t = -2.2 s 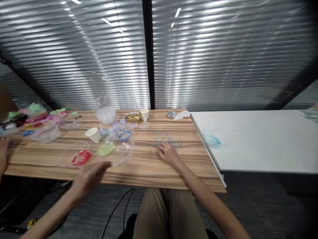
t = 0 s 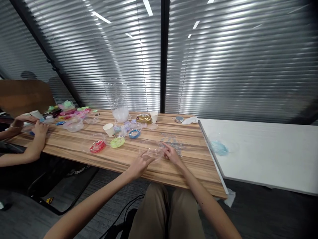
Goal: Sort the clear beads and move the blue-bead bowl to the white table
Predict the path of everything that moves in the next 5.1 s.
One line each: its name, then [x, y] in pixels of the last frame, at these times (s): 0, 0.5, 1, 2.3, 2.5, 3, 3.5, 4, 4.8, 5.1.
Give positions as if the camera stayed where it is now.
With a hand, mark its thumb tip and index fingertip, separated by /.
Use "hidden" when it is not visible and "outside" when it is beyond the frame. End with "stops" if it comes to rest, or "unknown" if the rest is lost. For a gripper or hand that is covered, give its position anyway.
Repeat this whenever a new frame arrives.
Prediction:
clear plastic bowl: [152, 151] [167, 151] [167, 154] [175, 156] [177, 156] [174, 155] stops
left hand: [150, 164]/[158, 161] [142, 140]/[142, 137] unknown
right hand: [162, 149]/[160, 143] [174, 147]/[171, 144] [174, 147]/[170, 145] [189, 159]/[188, 153] [191, 160]/[190, 156] [188, 159]/[186, 156] stops

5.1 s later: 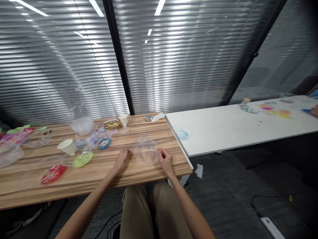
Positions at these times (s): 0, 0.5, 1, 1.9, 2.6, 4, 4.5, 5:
clear plastic bowl: [148, 153] [148, 152] [148, 153] [153, 153] [156, 152] [144, 203] [151, 200] [156, 199]
left hand: [129, 155]/[130, 156] [127, 141]/[126, 143] [178, 124]/[177, 122] [132, 155]/[132, 150] [134, 153]/[135, 150] [136, 153]/[137, 152] [148, 165]/[148, 169] [155, 164]/[160, 161]
right hand: [159, 152]/[157, 150] [160, 151]/[157, 150] [161, 150]/[157, 149] [166, 154]/[162, 152] [167, 154]/[165, 152] [159, 196]/[154, 198] [163, 189]/[158, 192] [168, 190]/[164, 192]

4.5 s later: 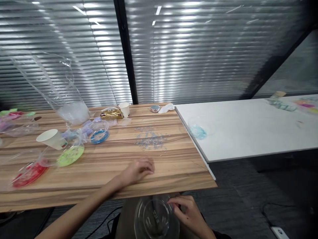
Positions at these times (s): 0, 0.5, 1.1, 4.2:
clear plastic bowl: [157, 218] [162, 218] [167, 216] [157, 200]
left hand: [154, 173]/[153, 176] [164, 172]/[171, 167] [162, 163]/[165, 155] [145, 219]/[154, 221]
right hand: [173, 205]/[166, 206] [180, 206]/[173, 207] [183, 202]/[177, 203] [174, 188]/[168, 190]

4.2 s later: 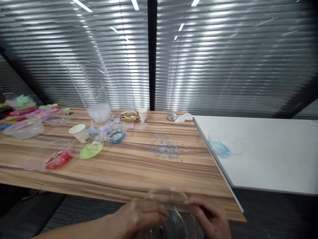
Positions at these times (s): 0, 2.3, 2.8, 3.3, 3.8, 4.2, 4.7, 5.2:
clear plastic bowl: [170, 216] [144, 130] stops
right hand: [192, 206]/[185, 207] [183, 143]/[177, 137] [184, 144]/[178, 138] [178, 146]/[172, 142] [166, 155]/[161, 153] [165, 155]/[162, 152] [165, 153]/[161, 150] [171, 156]/[164, 154]

